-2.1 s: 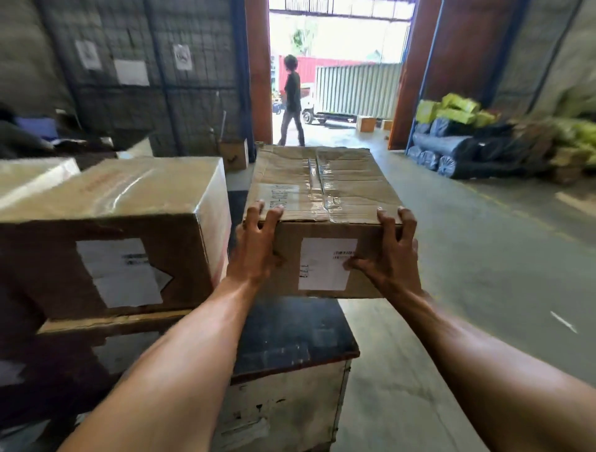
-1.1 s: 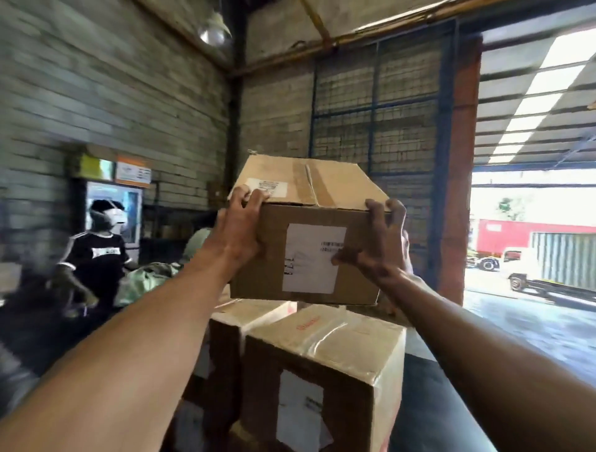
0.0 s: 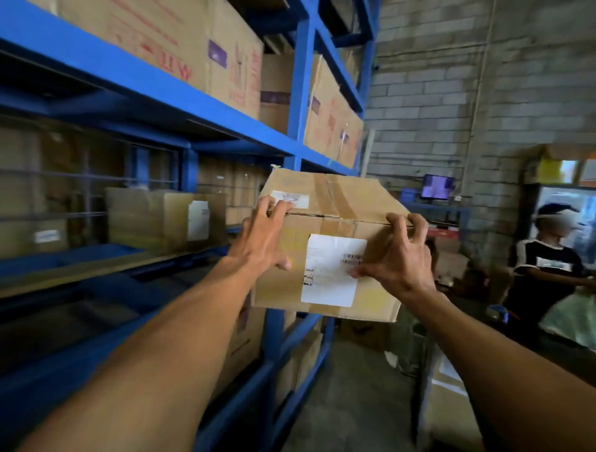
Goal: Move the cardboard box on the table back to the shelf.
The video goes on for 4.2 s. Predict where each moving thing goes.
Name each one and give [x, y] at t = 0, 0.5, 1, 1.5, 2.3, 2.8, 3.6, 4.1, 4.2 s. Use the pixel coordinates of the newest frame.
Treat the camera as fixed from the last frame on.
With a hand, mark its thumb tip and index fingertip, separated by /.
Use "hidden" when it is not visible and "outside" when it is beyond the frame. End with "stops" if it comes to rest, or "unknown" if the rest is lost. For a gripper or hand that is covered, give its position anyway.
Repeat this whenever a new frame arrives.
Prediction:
cardboard box with yellow print and white label: [328, 247] [171, 242] [81, 242] [134, 235] [132, 227] [120, 223] [128, 224] stops
left hand: [293, 268]/[291, 206] [122, 269]/[120, 191] [28, 260]/[20, 189] [103, 252]/[88, 201] [118, 219]/[109, 193] [106, 212]/[95, 187] [116, 211]/[109, 186] [153, 207]/[135, 197] [168, 204]/[150, 203]
right hand: [353, 273]/[386, 218] [201, 266]/[236, 209] [116, 254]/[144, 200] [155, 242]/[170, 200] [143, 222]/[157, 196] [130, 215]/[145, 191] [136, 214]/[149, 191] [180, 212]/[182, 209] [197, 210]/[202, 210]

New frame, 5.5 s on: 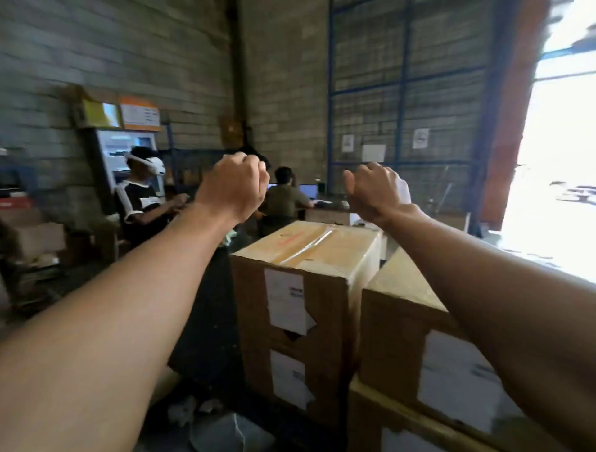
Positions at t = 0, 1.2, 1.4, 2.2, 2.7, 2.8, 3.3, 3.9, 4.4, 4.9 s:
cardboard box with red print and clear tape: [442, 349] [442, 349] [442, 349] [449, 349] [458, 258] [435, 226] [208, 195] hidden hidden hidden
left hand: [260, 161]/[251, 171] [426, 322]/[390, 274] [426, 330]/[387, 278] [406, 348]/[388, 279] [395, 246]/[378, 189] [367, 217]/[352, 158] [172, 224]/[105, 134] unknown
right hand: [348, 169]/[355, 180] [507, 338]/[545, 322] [499, 345]/[540, 321] [473, 377]/[538, 319] [494, 289]/[585, 213] [465, 254]/[554, 172] [245, 213]/[283, 144] outside unknown

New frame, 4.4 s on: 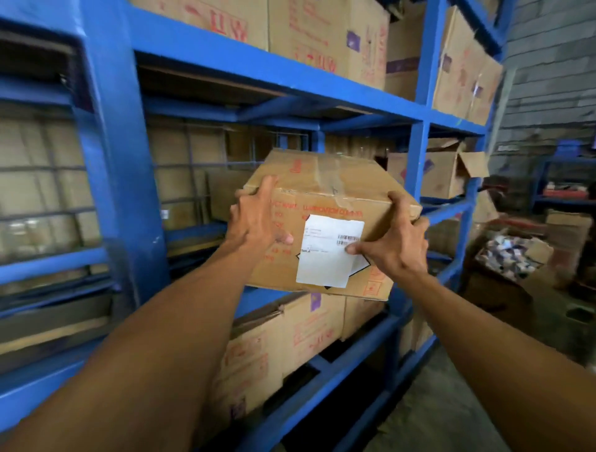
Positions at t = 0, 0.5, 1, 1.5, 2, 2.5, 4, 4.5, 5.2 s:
cardboard box with red print and clear tape: [326, 226] [270, 213] [268, 220] [254, 222] [236, 212] [226, 204] [222, 203] [222, 203] hidden
left hand: [296, 238]/[276, 183] [237, 230]/[211, 176] [244, 238]/[210, 191] [231, 237]/[202, 193] [218, 202]/[184, 167] [209, 198]/[195, 174] [219, 191]/[204, 183] [313, 204]/[309, 202] outside/[588, 187]
right hand: [347, 248]/[389, 195] [288, 231]/[316, 175] [277, 230]/[293, 179] [264, 231]/[276, 184] [242, 215]/[250, 174] [226, 198]/[235, 172] [252, 191]/[250, 187] [358, 183]/[362, 187] outside

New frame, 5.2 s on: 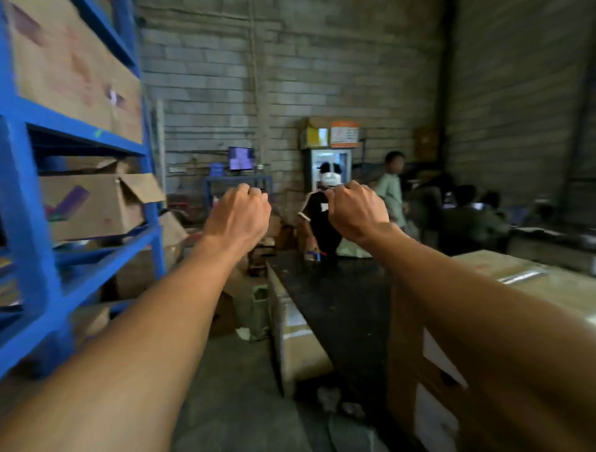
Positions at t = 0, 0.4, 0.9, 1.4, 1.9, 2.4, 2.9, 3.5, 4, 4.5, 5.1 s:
Glodway cardboard box with overlapping white labels: hidden outside outside outside outside outside outside outside outside [365, 178] [194, 299]
left hand: [261, 201]/[251, 212] [420, 220]/[408, 228] outside outside outside outside outside outside outside/[575, 100] [327, 205]/[298, 139] [132, 364]/[27, 253]
right hand: [330, 193]/[332, 197] [543, 230]/[550, 242] outside outside outside outside outside unknown

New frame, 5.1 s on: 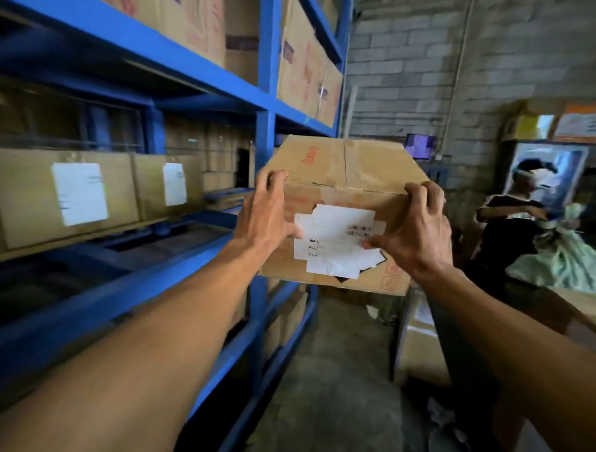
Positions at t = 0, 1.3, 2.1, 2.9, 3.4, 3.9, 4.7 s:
Glodway cardboard box with overlapping white labels: [340, 216] outside outside outside outside outside hidden
left hand: [307, 238]/[285, 177] outside outside outside outside [45, 221]/[16, 168] [543, 227]/[528, 202]
right hand: [363, 241]/[406, 188] [12, 331]/[64, 216] outside/[21, 187] outside outside [133, 217]/[156, 176] [594, 237]/outside

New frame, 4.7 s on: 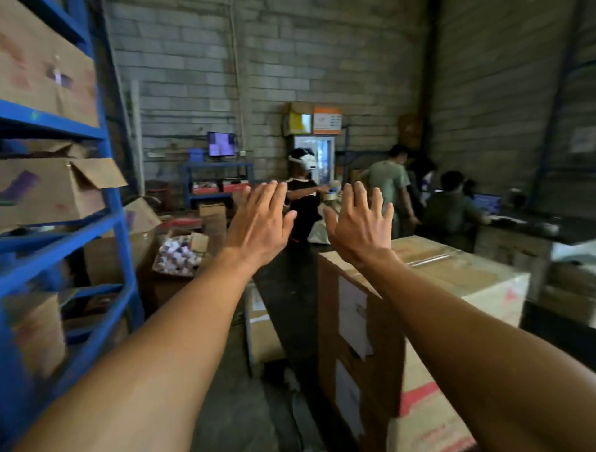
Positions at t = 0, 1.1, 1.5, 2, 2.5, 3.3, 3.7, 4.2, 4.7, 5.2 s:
Glodway cardboard box with brown tape: [414, 308] [414, 308] [414, 308] [412, 318] [375, 269] [195, 248] [77, 270] outside outside outside
left hand: [293, 213]/[279, 190] [339, 278]/[344, 261] [338, 294]/[343, 250] [332, 303]/[341, 259] [304, 264]/[307, 223] [171, 266]/[150, 224] [29, 312]/outside outside unknown
right hand: [327, 212]/[350, 190] [365, 298]/[401, 301] [348, 320]/[397, 303] [359, 329]/[399, 296] [335, 280]/[360, 248] [216, 259]/[232, 219] [122, 289]/[146, 228] outside/[2, 238] outside outside

